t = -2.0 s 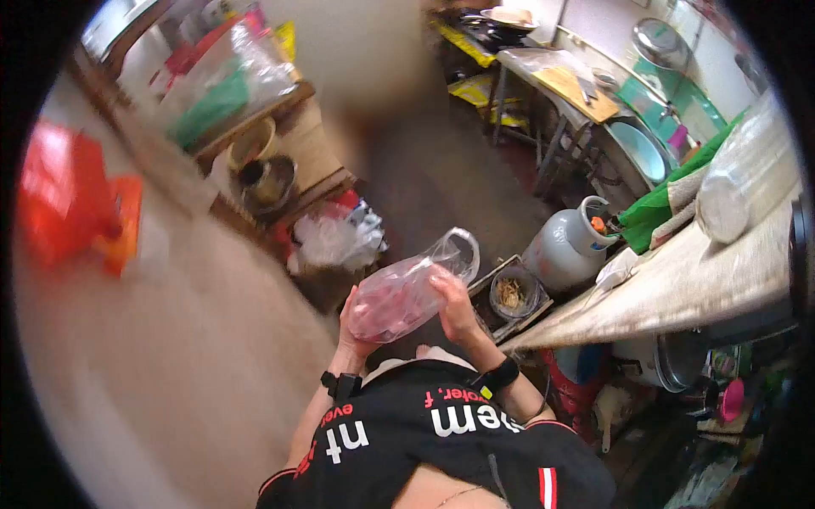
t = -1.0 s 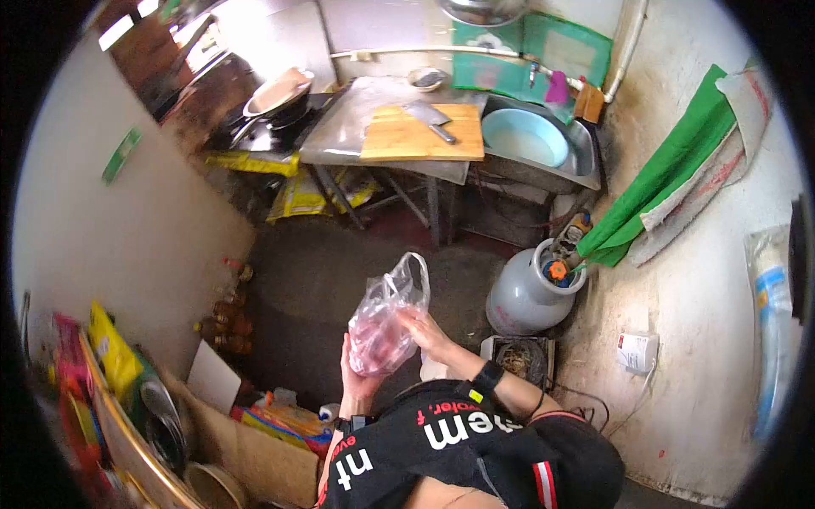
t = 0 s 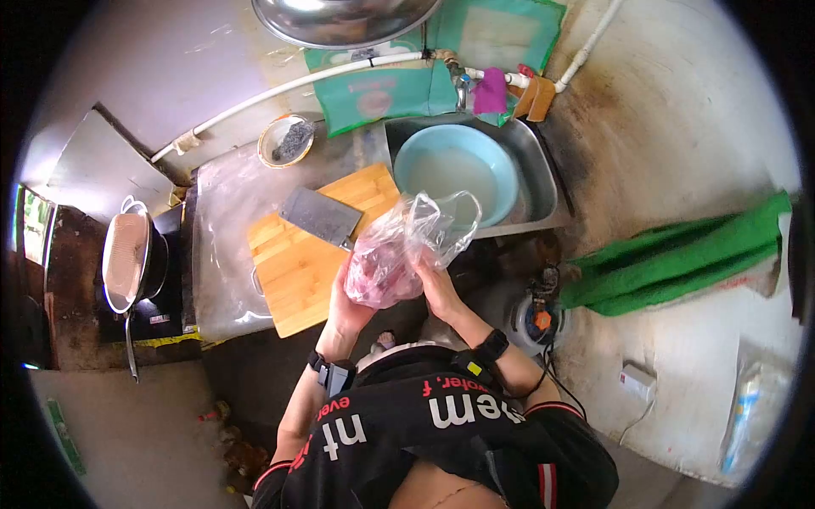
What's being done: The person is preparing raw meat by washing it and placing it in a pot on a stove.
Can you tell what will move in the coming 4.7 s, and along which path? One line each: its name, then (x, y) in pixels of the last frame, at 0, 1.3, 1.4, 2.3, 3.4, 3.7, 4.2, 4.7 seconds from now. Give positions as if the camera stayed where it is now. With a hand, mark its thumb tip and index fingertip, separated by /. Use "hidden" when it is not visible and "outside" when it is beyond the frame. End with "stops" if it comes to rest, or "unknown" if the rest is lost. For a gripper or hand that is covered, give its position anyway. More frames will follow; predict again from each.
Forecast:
small clear plastic bag: (401, 251) (474, 130) (475, 144) (479, 324) hidden hidden hidden hidden
raw meat pieces: (381, 270) hidden hidden (442, 190) stops
wooden cutting board: (318, 252) (318, 252) (318, 252) (318, 252) (318, 252) (318, 252) (315, 240) (309, 229)
left hand: (348, 256)/(373, 243) (444, 108)/(456, 125) (442, 136)/(449, 146) (483, 306)/(488, 298) (460, 370)/(457, 362) (347, 344)/(343, 345) (252, 308)/(259, 312) (279, 290)/(282, 299)
right hand: (414, 256)/(408, 240) (494, 155)/(481, 162) (500, 155)/(477, 157) (488, 338)/(503, 313) (472, 381)/(472, 375) (454, 304)/(451, 306) (399, 256)/(409, 252) (469, 184)/(481, 175)

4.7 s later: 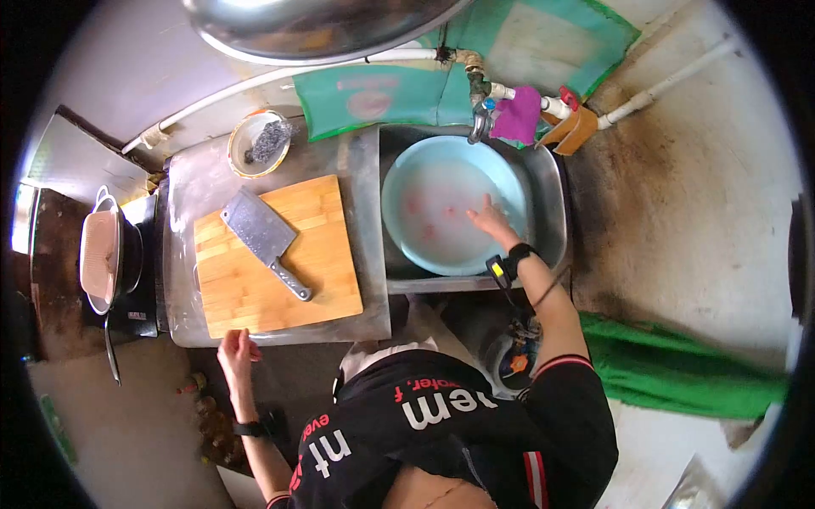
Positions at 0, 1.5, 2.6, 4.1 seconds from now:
raw meat pieces: (433, 211) (422, 210) (422, 211) (419, 221)
left hand: (244, 329)/(248, 336) (308, 333)/(310, 337) (309, 343)/(311, 347) (330, 332)/(330, 333)
right hand: (470, 210)/(486, 199) (416, 212)/(416, 183) (424, 193)/(432, 172) (419, 223)/(413, 217)

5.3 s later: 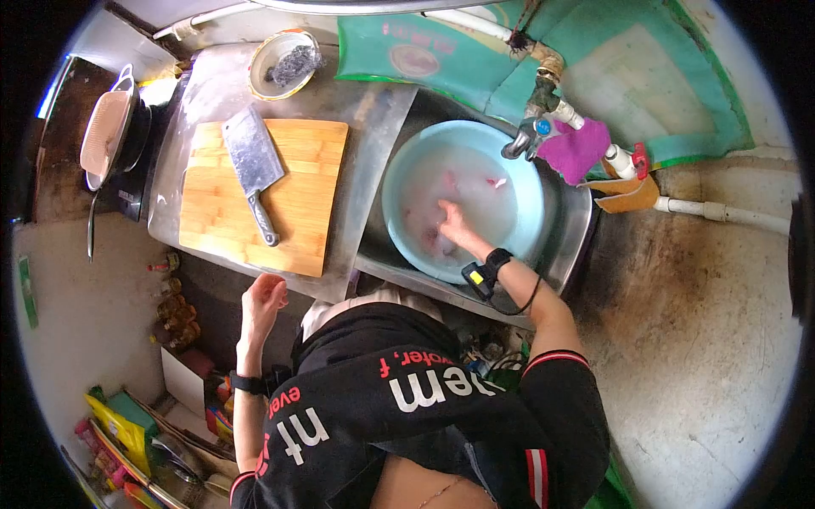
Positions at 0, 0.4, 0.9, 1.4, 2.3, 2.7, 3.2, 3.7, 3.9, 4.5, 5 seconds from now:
raw meat pieces: (441, 216) (443, 197) (424, 222) (432, 199) (433, 201) (437, 195) (422, 238) hidden hidden hidden hidden
left hand: (282, 282)/(283, 283) (281, 295)/(282, 295) (288, 292)/(289, 293) (281, 295)/(282, 296) (285, 292)/(285, 293) (280, 302)/(278, 300) (256, 314)/(250, 308) (164, 354)/(166, 356) (157, 359)/(155, 356) (114, 310)/(116, 307) (88, 256)/(91, 254)
right hand: (433, 220)/(437, 203) (465, 216)/(474, 186) (422, 227)/(421, 223) (437, 183)/(435, 166) (433, 230)/(418, 207) (439, 199)/(434, 173) (458, 206)/(452, 202) (232, 229)/(234, 231) (171, 230)/(172, 220) (122, 172)/(126, 171) (103, 144)/(106, 152)

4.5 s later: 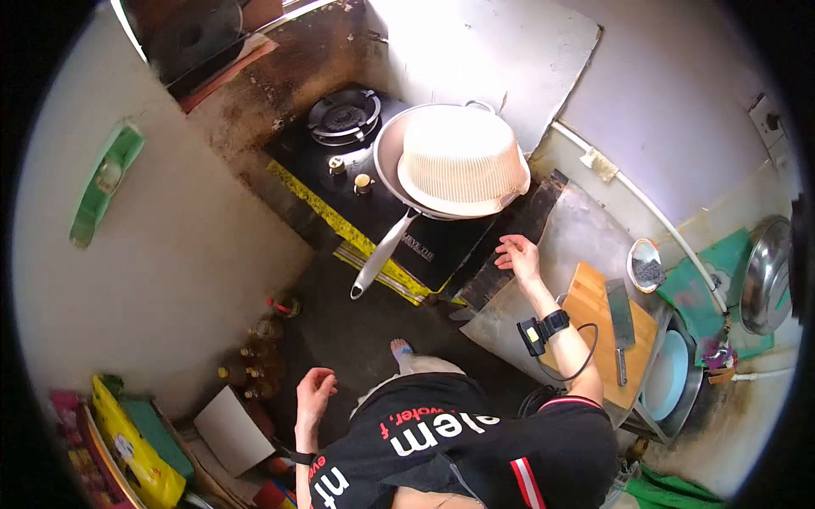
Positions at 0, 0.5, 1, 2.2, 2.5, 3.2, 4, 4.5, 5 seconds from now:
pale pink plastic colander: (462, 160) (463, 159) (464, 135) (605, 239) stops
metal pot of soup: hidden hidden (443, 164) (443, 164) (447, 147) (453, 130) (465, 144) (467, 172) (509, 281)
long-handled metal wok: (427, 172) (427, 172) (427, 172) (427, 172) (427, 172) (427, 172) (439, 152) (434, 146) (449, 157)
left hand: (331, 377)/(332, 373) (316, 270)/(318, 270) (281, 263)/(285, 264) (344, 231)/(349, 235) (324, 225)/(331, 231) (334, 209)/(339, 215) (392, 233)/(385, 241) (374, 223)/(367, 229) (373, 227)/(367, 236)
right hand: (507, 240)/(502, 239) (511, 186)/(505, 197) (512, 133)/(505, 126) (520, 185)/(527, 187) (466, 170)/(464, 185) (477, 174)/(477, 173) (487, 195)/(485, 194) (486, 224)/(484, 226) (504, 333)/(505, 334)

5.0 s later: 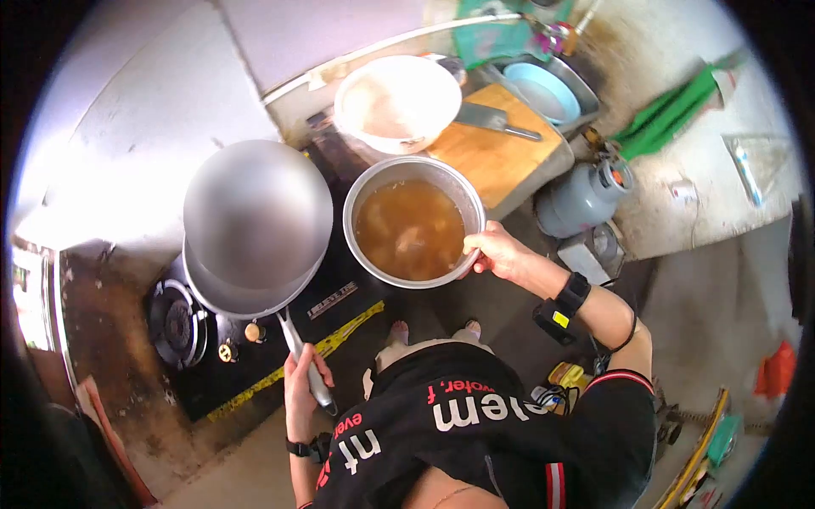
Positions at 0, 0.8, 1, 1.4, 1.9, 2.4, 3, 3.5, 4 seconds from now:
metal pot of soup: (414, 221) (611, 247) (633, 257) (661, 260) (688, 257) (700, 279) (714, 271) (724, 249) (725, 206)
long-handled metal wok: (255, 235) (404, 230) (404, 230) hidden hidden hidden hidden hidden hidden
left hand: (307, 347)/(314, 355) (583, 275)/(565, 260) (624, 267)/(605, 252) (642, 258)/(640, 248) (676, 245)/(674, 244) (692, 265)/(691, 265) (711, 262)/(708, 262) (717, 249)/(716, 248) (718, 206)/(717, 205)
right hand: (463, 244)/(463, 242) (618, 279)/(614, 268) (631, 288)/(627, 277) (657, 287)/(654, 283) (684, 294)/(679, 291) (700, 304)/(697, 295) (713, 289)/(710, 283) unknown

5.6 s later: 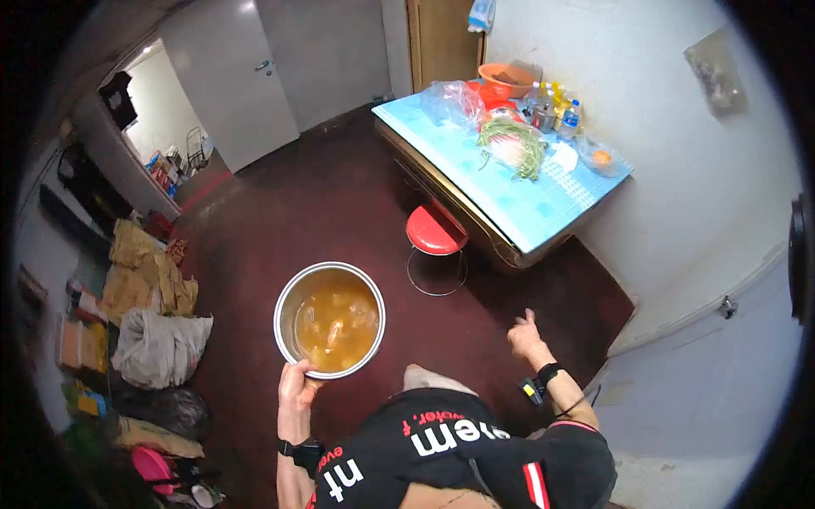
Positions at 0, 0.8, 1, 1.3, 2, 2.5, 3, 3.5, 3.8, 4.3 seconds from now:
metal pot of soup: (330, 319) (329, 112) (354, 95) (376, 83) (416, 84) stops
large clear plastic bag: (453, 106) (453, 106) (453, 106) (450, 107) (477, 106) (447, 97) (449, 70) (445, 80) stops
left hand: (312, 362)/(311, 344) (308, 135)/(314, 133) (332, 113)/(338, 113) (355, 97)/(361, 98) (400, 91)/(409, 93) (395, 74)/(399, 83) (412, 59)/(425, 63) (399, 66)/(410, 75) (406, 56)/(419, 63) (407, 60)/(415, 60)
right hand: (496, 336)/(498, 325) (440, 117)/(441, 120) (451, 92)/(460, 97) (461, 88)/(464, 92) (482, 88)/(490, 88) (465, 68)/(468, 69) (457, 41)/(462, 42) (444, 51)/(443, 50) (445, 45)/(444, 44) (443, 52)/(443, 50)

